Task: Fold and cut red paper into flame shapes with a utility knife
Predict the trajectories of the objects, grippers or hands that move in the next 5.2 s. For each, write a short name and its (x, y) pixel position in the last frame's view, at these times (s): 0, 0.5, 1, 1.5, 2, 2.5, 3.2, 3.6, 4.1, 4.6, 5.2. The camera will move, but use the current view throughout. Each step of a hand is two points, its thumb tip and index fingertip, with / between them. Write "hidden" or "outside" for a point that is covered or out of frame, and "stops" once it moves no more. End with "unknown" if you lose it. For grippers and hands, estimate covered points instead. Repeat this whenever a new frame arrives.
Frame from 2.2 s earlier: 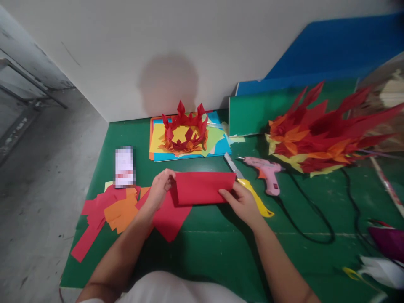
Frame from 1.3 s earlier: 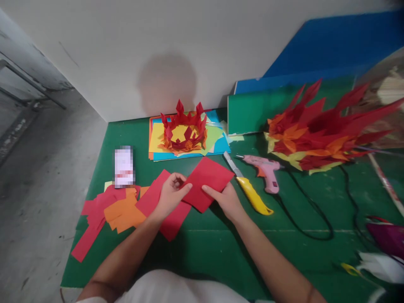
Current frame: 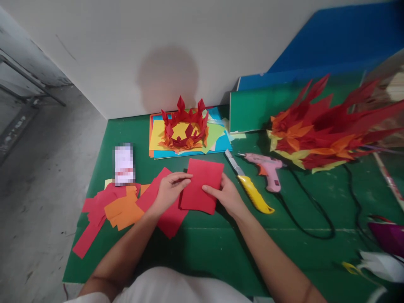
folded red paper sheet: (202, 185) (202, 185) (198, 183) (193, 183) stops
left hand: (189, 180)/(192, 177) (190, 180)/(191, 176) (188, 180)/(189, 175) (184, 179)/(187, 176) (180, 178)/(187, 176) (180, 178)/(185, 175) (180, 177)/(185, 175) (180, 177)/(184, 176) (180, 177)/(185, 177) (185, 181)/(189, 181) (197, 194)/(189, 180)
right hand: (203, 185)/(207, 171) (203, 184)/(208, 169) (203, 182)/(216, 162) (199, 191)/(186, 185) (197, 193)/(186, 188) (198, 192)/(185, 188) (197, 192)/(185, 189) (197, 192)/(185, 188) (196, 192)/(185, 189) (207, 176)/(207, 178) (207, 187)/(211, 191)

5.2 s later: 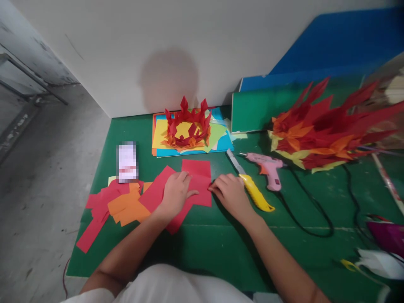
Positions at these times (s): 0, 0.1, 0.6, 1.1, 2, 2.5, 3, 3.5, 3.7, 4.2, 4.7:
folded red paper sheet: (197, 183) (197, 183) (197, 183) (196, 182) (198, 181) (180, 178) (179, 178) (180, 178) (181, 179) stops
yellow utility knife: (249, 183) (249, 183) (249, 183) (248, 182) (247, 180) (239, 183) (230, 193) (226, 192) stops
left hand: (199, 192)/(191, 178) (199, 191)/(191, 178) (198, 191)/(195, 177) (194, 188)/(198, 174) (196, 180)/(206, 184) (193, 188)/(200, 179) (183, 196)/(190, 176) (185, 182)/(188, 180) (186, 181)/(189, 178) (195, 184)/(196, 171) (198, 185)/(191, 167)
right hand: (209, 185)/(213, 189) (208, 171)/(214, 176) (210, 169)/(215, 175) (235, 185)/(240, 179) (248, 187)/(245, 174) (242, 189)/(236, 178) (238, 198)/(225, 191) (231, 198)/(217, 190) (231, 197)/(220, 189) (225, 197)/(218, 189) (226, 195)/(217, 188)

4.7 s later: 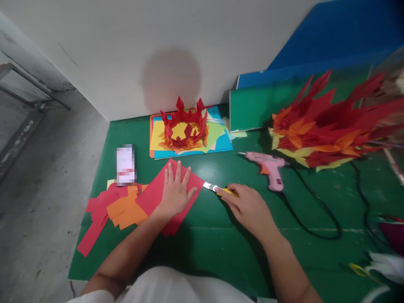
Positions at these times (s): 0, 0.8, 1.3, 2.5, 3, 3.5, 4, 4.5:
folded red paper sheet: (180, 183) (180, 183) (180, 184) (176, 194) (171, 195) (182, 187) (192, 188) (197, 189)
stack of red paper sheets: (169, 214) (169, 214) (169, 214) (166, 218) (165, 210) (175, 201) (184, 203) (190, 202)
yellow utility knife: (223, 191) (224, 182) (207, 170) (236, 173) stops
orange paper strip: (146, 224) (146, 224) (146, 224) (146, 224) (151, 217) (159, 212) (151, 213) (150, 209)
left hand: (197, 187)/(189, 168) (197, 186)/(182, 166) (197, 187)/(181, 166) (184, 194)/(181, 171) (171, 224)/(178, 190) (186, 220)/(176, 184) (167, 220)/(161, 192) (196, 210)/(193, 171)
right hand: (224, 196)/(216, 189) (224, 187)/(214, 181) (204, 173)/(197, 168) (196, 203)/(193, 183) (191, 210)/(184, 189) (192, 212)/(183, 192) (216, 197)/(198, 191) (213, 209)/(212, 188)

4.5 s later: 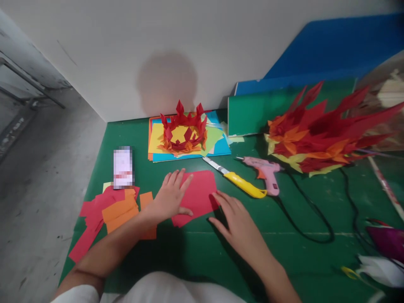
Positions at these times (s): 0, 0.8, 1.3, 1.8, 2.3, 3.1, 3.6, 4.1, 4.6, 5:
folded red paper sheet: (196, 193) (193, 193) (196, 193) (193, 182) (201, 188) (195, 188) (197, 189) (197, 190) (200, 190) (201, 190)
stack of red paper sheets: (191, 207) (200, 205) (203, 208) (198, 212) stops
left hand: (195, 214)/(192, 175) (198, 229)/(191, 198) (189, 199)/(186, 190) (184, 183)/(184, 178) (189, 175)/(182, 172) (189, 177)/(185, 173) (193, 181)/(182, 174) (194, 184)/(185, 177) (196, 188)/(188, 179) (197, 188)/(188, 181)
right hand: (212, 213)/(211, 192) (211, 192)/(212, 170) (203, 183)/(203, 169) (202, 185)/(198, 177) (212, 179)/(213, 172) (204, 193)/(192, 191) (196, 183)/(198, 187) (195, 182)/(202, 187) (197, 181)/(196, 179) (198, 180)/(197, 178)

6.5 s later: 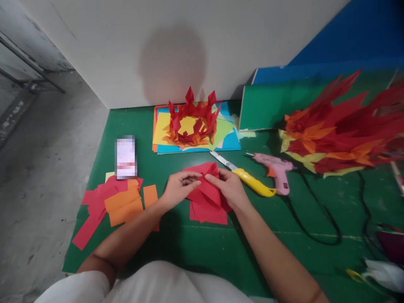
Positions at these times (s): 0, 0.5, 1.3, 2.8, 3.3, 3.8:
folded red paper sheet: (206, 186) (206, 189) (204, 193) (203, 200) stops
left hand: (201, 182)/(201, 177) (201, 186)/(208, 183) (202, 186)/(207, 183) (202, 188)/(210, 185) stops

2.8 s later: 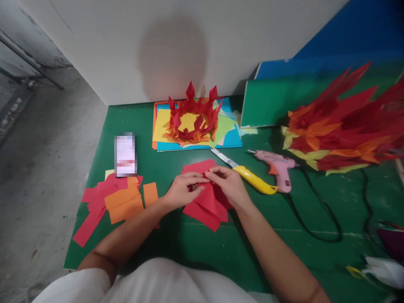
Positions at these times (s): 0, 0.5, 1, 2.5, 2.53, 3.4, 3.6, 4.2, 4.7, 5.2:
folded red paper sheet: (204, 198) (203, 199) (202, 200) (201, 188) (201, 188) (199, 177) (202, 174) (204, 176) (203, 179) (202, 183)
left hand: (202, 186)/(211, 183) (203, 185)/(211, 183) (204, 185)/(211, 184) (194, 170)/(198, 164) (195, 171)/(198, 164) (183, 163)/(182, 151) (185, 164)/(180, 150) (194, 170)/(194, 162) (197, 175)/(194, 170) (199, 176)/(201, 176)
right hand: (205, 173)/(208, 173) (207, 174)/(208, 173) (207, 172)/(208, 173) (204, 178)/(206, 182) (204, 178)/(207, 181) (216, 177)/(221, 181) (221, 171)/(222, 173) (219, 189)/(208, 191) (213, 194)/(205, 197) (213, 194)/(208, 195)

